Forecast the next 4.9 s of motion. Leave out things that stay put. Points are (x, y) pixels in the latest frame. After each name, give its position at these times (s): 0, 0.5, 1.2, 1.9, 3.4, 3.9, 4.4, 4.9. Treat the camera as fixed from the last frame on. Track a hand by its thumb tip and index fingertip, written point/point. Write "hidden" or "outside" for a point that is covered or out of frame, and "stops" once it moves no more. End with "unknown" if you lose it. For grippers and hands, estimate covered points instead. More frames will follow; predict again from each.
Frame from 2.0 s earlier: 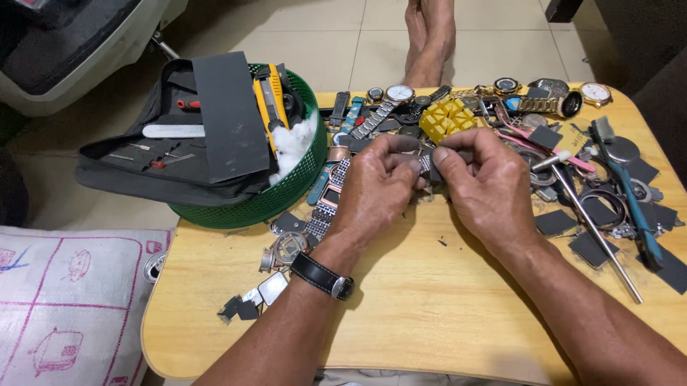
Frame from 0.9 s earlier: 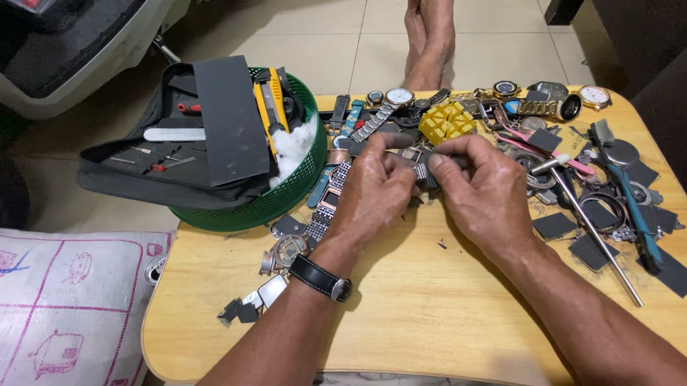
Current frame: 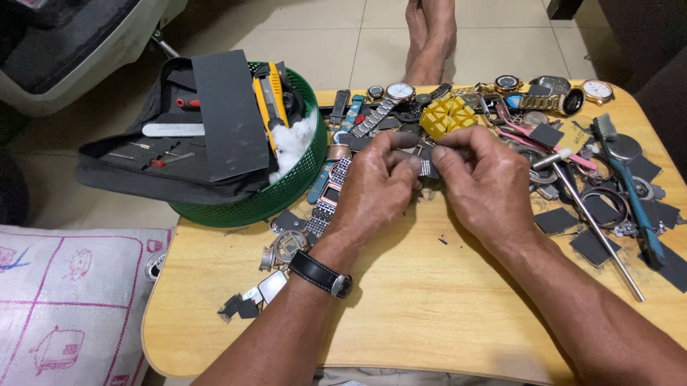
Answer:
silver metal link watch band: (423, 167) (422, 167) (415, 166) (421, 161) (421, 166) (423, 159) (436, 161) (438, 159)
small dark sandpaper piece: (430, 161) (430, 161) (428, 171) (433, 163) (430, 167) (429, 170) (469, 140) hidden
left hand: (414, 166)/(416, 140) (410, 167)/(420, 145) (416, 170)/(429, 156) (415, 165)/(416, 141) (417, 162)/(426, 147) (411, 165)/(420, 146) (432, 174)/(438, 158) (422, 162)/(438, 170)
right hand: (440, 152)/(441, 143) (437, 154)/(439, 145) (433, 154)/(435, 147) (442, 148)/(443, 142) (432, 154)/(438, 142) (429, 157)/(441, 139) (449, 140)/(460, 125) (459, 136)/(466, 125)

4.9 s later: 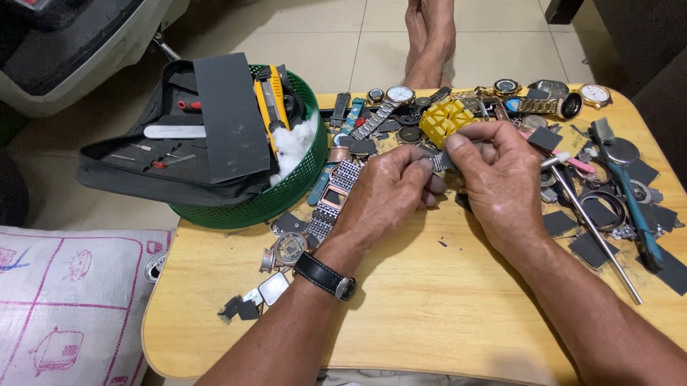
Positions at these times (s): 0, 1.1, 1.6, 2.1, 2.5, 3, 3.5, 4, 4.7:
small dark sandpaper piece: hidden hidden hidden (469, 137) (464, 136) (451, 146) (455, 147) (460, 147) hidden
right hand: (460, 139)/(467, 128) (441, 142)/(446, 128) (442, 138)/(451, 122) (451, 132)/(457, 121) (445, 136)/(459, 118) (439, 143)/(457, 126) (437, 145)/(449, 127) stops

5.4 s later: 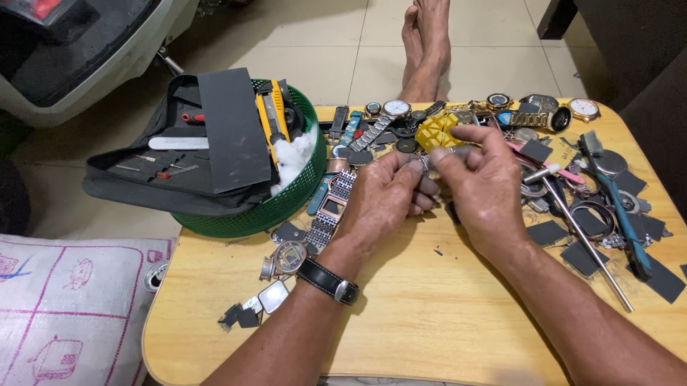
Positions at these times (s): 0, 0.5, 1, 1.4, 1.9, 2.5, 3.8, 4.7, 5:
small dark sandpaper piece: hidden hidden (434, 167) (460, 154) (462, 153) hidden (436, 167) (430, 172) (433, 167)
right hand: (445, 149)/(457, 131) (439, 153)/(457, 129) (448, 147)/(453, 141) (435, 153)/(453, 132) (437, 151)/(453, 134) (447, 145)/(452, 132) (441, 152)/(440, 142) (437, 156)/(434, 151) (446, 150)/(443, 140)

